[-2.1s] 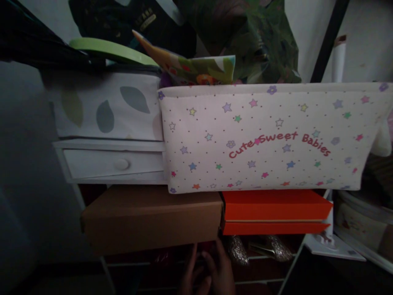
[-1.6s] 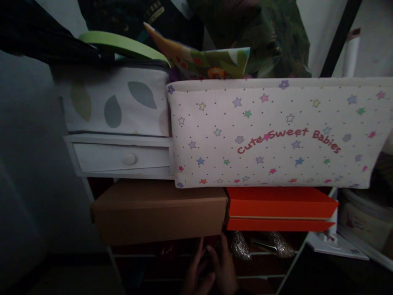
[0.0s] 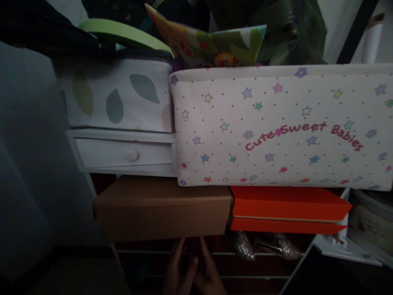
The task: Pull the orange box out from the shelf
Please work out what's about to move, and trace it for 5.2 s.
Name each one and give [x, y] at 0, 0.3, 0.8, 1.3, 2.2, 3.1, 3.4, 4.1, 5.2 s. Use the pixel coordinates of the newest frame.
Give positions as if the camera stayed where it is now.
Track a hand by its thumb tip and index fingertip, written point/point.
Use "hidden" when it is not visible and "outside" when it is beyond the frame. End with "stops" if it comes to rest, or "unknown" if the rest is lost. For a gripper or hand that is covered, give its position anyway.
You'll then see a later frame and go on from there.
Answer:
glittery high-heeled shoe: [244, 247] [244, 247] [244, 247] [244, 247] [243, 239] [248, 241] [251, 241] [232, 236] [231, 237]
left hand: [190, 255]/[185, 237] [193, 253]/[187, 236] [197, 243]/[190, 231] [196, 241]/[193, 232] [196, 242]/[189, 232] [247, 287]/[239, 246] [249, 293]/[241, 248] [239, 285]/[229, 244] [246, 280]/[244, 255]
right hand: [192, 265]/[199, 234] [192, 265]/[199, 234] [215, 244]/[221, 229] [216, 245]/[221, 229] [234, 240]/[235, 230] [251, 239]/[251, 235] [250, 238]/[254, 237] [234, 236]/[237, 230] [279, 239]/[272, 235]

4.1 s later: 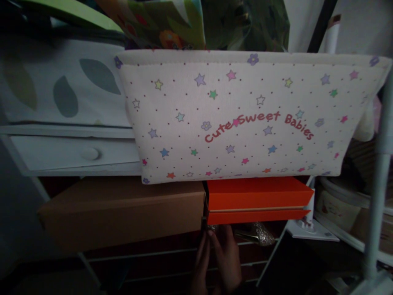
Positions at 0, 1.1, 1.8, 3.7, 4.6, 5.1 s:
glittery high-heeled shoe: [263, 234] [257, 232] [239, 232] [227, 231] stops
left hand: [216, 277]/[208, 239] [223, 271]/[223, 248] [242, 288]/[228, 243] unknown
right hand: [212, 231]/[216, 224] [254, 229]/[249, 225] [235, 229]/[244, 221] unknown

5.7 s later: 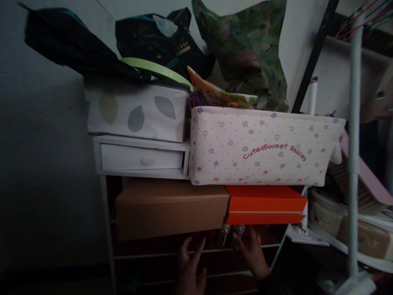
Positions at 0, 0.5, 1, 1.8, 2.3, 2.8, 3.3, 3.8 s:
glittery high-heeled shoe: [224, 234] [224, 234] [224, 234] [226, 238] [229, 241] [230, 240] [228, 240] [222, 241]
glittery high-heeled shoe: [238, 232] [268, 237] stops
left hand: [200, 268]/[202, 241] [189, 254]/[179, 233] [196, 260]/[191, 240] [197, 253]/[202, 228] [204, 265]/[212, 234] [192, 259]/[208, 230] [194, 260]/[207, 231] [202, 259]/[200, 231]
right hand: [238, 235]/[246, 224] [269, 237]/[263, 237] [240, 244]/[240, 243] [236, 245]/[228, 227] [244, 247]/[232, 231] [243, 251]/[236, 234] [234, 254]/[234, 230] [231, 250]/[226, 229]

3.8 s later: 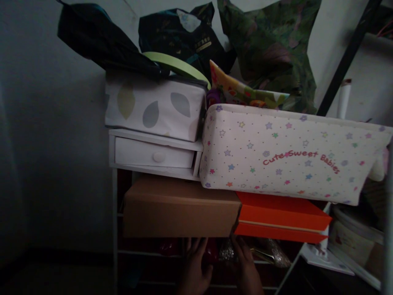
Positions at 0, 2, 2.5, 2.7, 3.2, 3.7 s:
orange shoe box: [282, 219] hidden hidden hidden [289, 227] [283, 220]
brown cardboard shoe box: [181, 209] [161, 211] stops
left hand: [205, 267]/[205, 236] [177, 245]/[177, 241] [174, 246]/[173, 241] [174, 244]/[172, 240] [171, 243]/[170, 240] [169, 241]/[167, 233]

